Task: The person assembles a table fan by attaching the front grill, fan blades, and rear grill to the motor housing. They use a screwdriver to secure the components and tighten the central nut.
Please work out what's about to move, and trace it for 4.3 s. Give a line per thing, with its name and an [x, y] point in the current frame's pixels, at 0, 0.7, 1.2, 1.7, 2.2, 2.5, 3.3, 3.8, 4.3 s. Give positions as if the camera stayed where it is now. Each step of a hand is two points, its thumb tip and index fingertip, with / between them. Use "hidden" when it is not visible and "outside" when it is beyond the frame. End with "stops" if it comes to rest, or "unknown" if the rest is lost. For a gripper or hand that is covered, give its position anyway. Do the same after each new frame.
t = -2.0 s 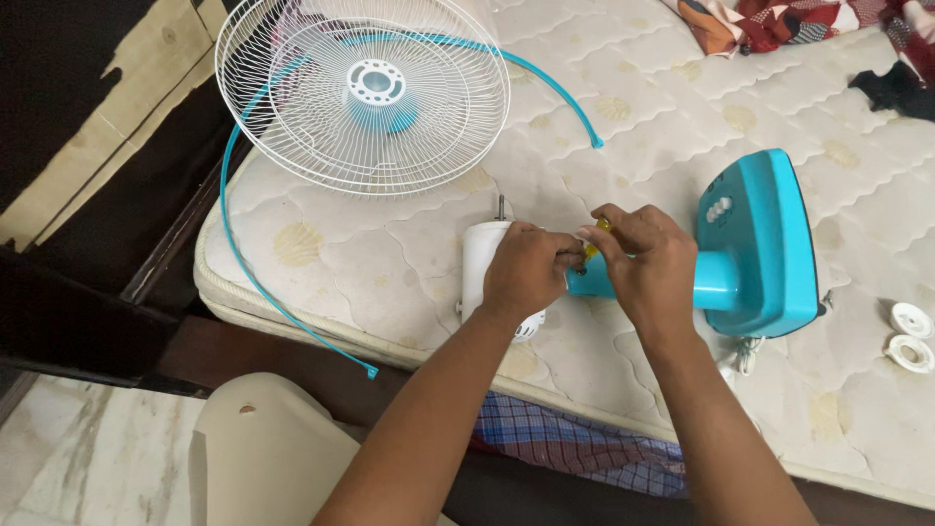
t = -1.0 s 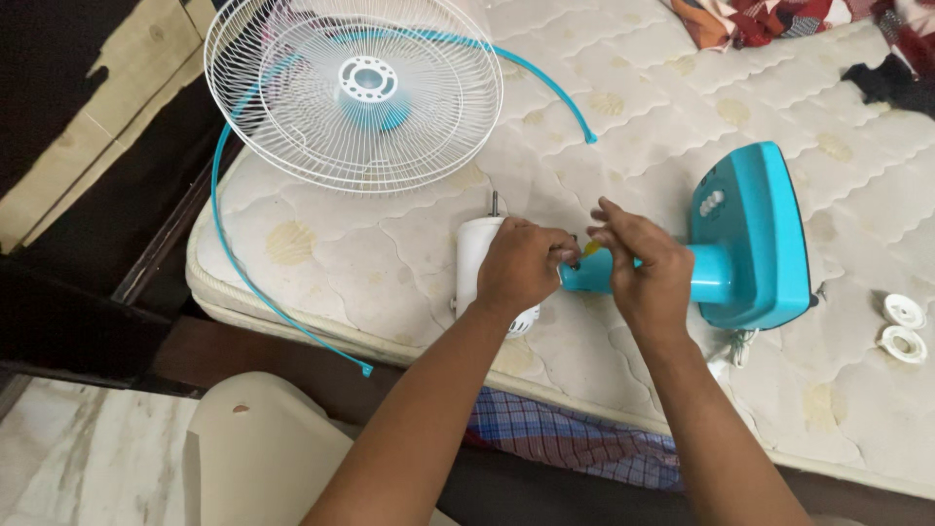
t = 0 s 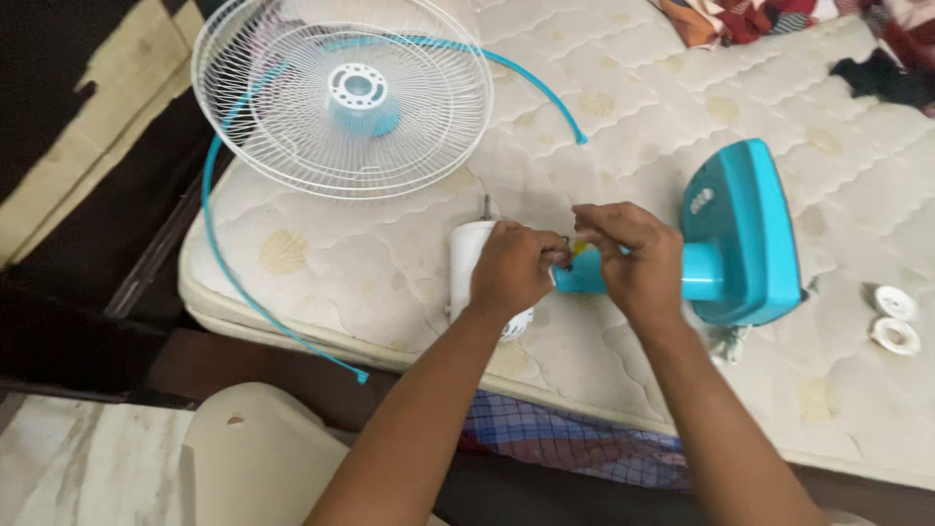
turquoise fan body with white motor: [691, 272] [679, 268] [688, 268] [677, 269] [680, 270] [683, 270] [676, 255] [672, 265] [679, 272]
yellow-handled screwdriver: [580, 247] [575, 246] [596, 232] [574, 248] [584, 235] [580, 251] [631, 290] [681, 319] [736, 335]
left hand: [559, 258]/[567, 262] [553, 253]/[564, 248] [556, 251]/[565, 250] [556, 254]/[563, 261] [559, 253]/[569, 250] [558, 253]/[570, 257] [550, 273]/[568, 270] [551, 278]/[569, 268] [569, 273]/[574, 265]
right hand: [590, 230]/[577, 206] [569, 236]/[573, 207] [580, 239]/[590, 207] [585, 235]/[570, 210] [570, 238]/[577, 207] [587, 234]/[583, 214] [626, 275]/[650, 256] [658, 316]/[660, 298] [723, 298]/[677, 293]

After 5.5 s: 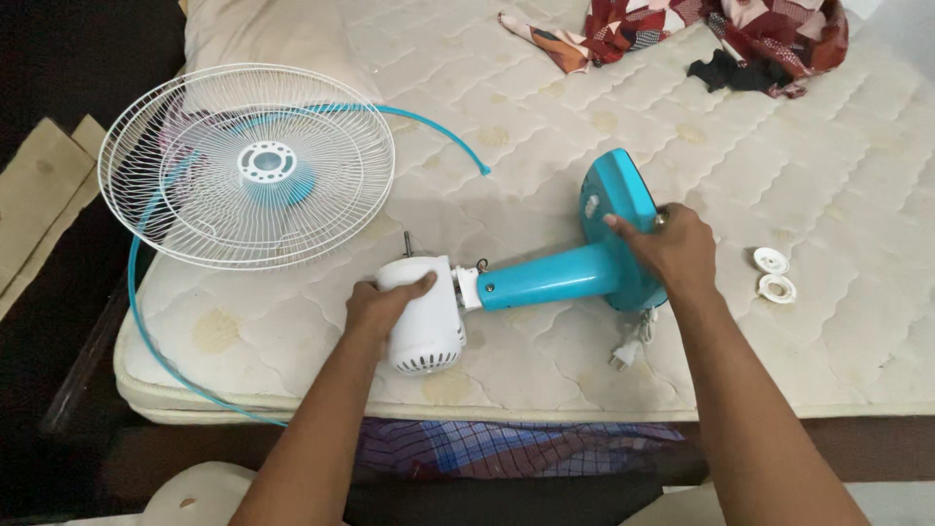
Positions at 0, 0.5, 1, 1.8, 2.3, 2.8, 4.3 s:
turquoise fan body with white motor: [573, 273] [585, 250] [584, 255] [567, 252] [566, 254] [576, 261] [571, 250]
yellow-handled screwdriver: [660, 221] [706, 236] [699, 288] [670, 308] [695, 266] [728, 258] [706, 293]
left hand: [431, 280]/[390, 290] [440, 277]/[379, 241] [452, 302]/[388, 236] [431, 290]/[368, 233] [433, 293]/[374, 241] [437, 303]/[364, 223] [453, 306]/[382, 215]
right hand: [606, 223]/[661, 219] [649, 233]/[691, 230] [641, 275]/[674, 264] [626, 307]/[652, 299] [679, 271]/[686, 255] [704, 233]/[702, 233] [692, 271]/[717, 270]

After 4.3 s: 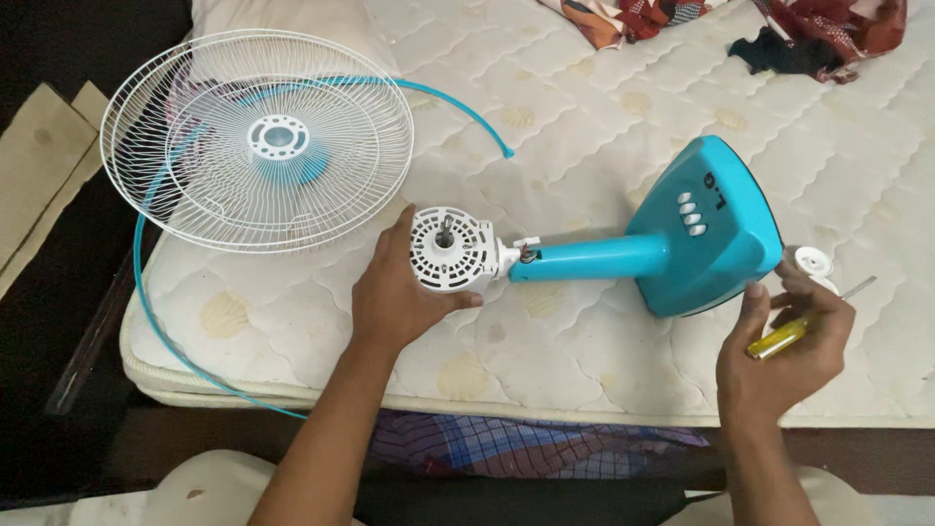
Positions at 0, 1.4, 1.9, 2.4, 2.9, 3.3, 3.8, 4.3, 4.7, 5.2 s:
turquoise fan body with white motor: [614, 257] [615, 264] [617, 252] [618, 264] [618, 269] [613, 270] [619, 277] [619, 277] [625, 277] [614, 268]
yellow-handled screwdriver: [792, 330] [603, 309] stops
white wire rear grill with open hub: [278, 137] [278, 137] [278, 137] [278, 137] [280, 145] [285, 149] [328, 113] [441, 183] [447, 194] [448, 239]
left hand: [479, 311]/[405, 208] [475, 282]/[432, 237] [472, 239]/[429, 230] [441, 229]/[405, 222] [257, 240]/[264, 257] [258, 240]/[262, 248] [247, 289]/[256, 280] [292, 313]/[300, 326] [465, 342]/[418, 289] [477, 277]/[436, 229]
right hand: [751, 288]/[782, 289] [543, 342]/[577, 280] [545, 343]/[587, 278] [477, 334]/[504, 254] [457, 332]/[477, 277] [461, 326]/[491, 260] [527, 276]/[522, 249] [599, 267]/[565, 251] [586, 290]/[555, 260] [612, 314]/[580, 280]

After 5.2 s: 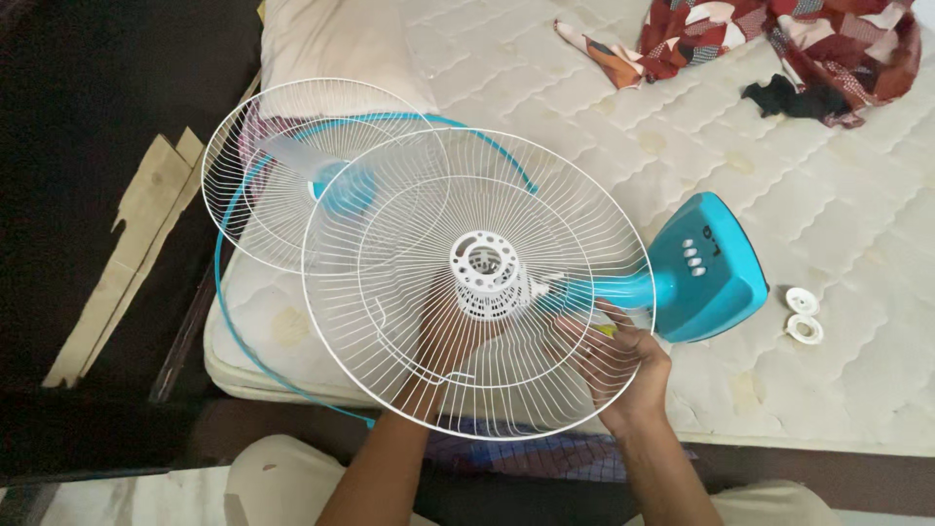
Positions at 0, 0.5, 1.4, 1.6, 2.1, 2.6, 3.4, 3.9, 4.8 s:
white wire rear grill with open hub: [484, 260] [491, 277] [493, 272] [495, 273] [495, 271] [478, 277] [492, 276] [493, 275] [499, 273]
left hand: [507, 293]/[472, 249] [507, 285]/[477, 246] [505, 281]/[486, 250] [507, 279]/[489, 250] [508, 273]/[498, 248] [506, 272]/[500, 252] [412, 297]/[410, 286] [456, 233]/[455, 214] [492, 287]/[492, 276]
right hand: [624, 333]/[598, 300] [629, 343]/[605, 311] [587, 361]/[563, 353] [570, 384]/[542, 371] [532, 404]/[538, 381] [513, 407]/[512, 391] [523, 415]/[517, 397] [523, 415]/[519, 398] [628, 353]/[620, 346]

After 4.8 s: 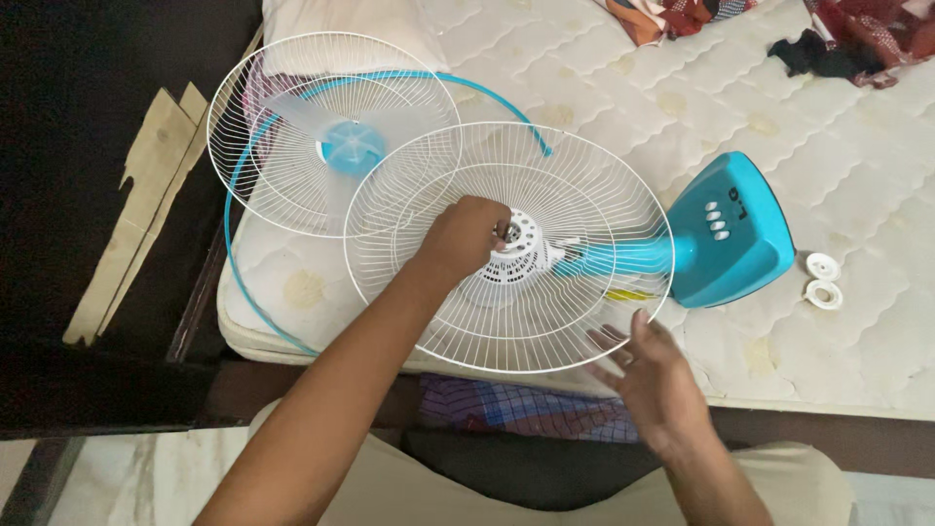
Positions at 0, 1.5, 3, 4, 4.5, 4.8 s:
white wire rear grill with open hub: [510, 234] [505, 238] [503, 252] stops
left hand: [501, 250]/[501, 238] [495, 273]/[502, 229] [510, 241]/[512, 236] [499, 295]/[507, 240] stops
right hand: [640, 314]/[631, 309] [625, 285]/[657, 258] [640, 257]/[633, 264] [520, 278]/[525, 241] [520, 288]/[528, 250] [519, 289]/[528, 248]

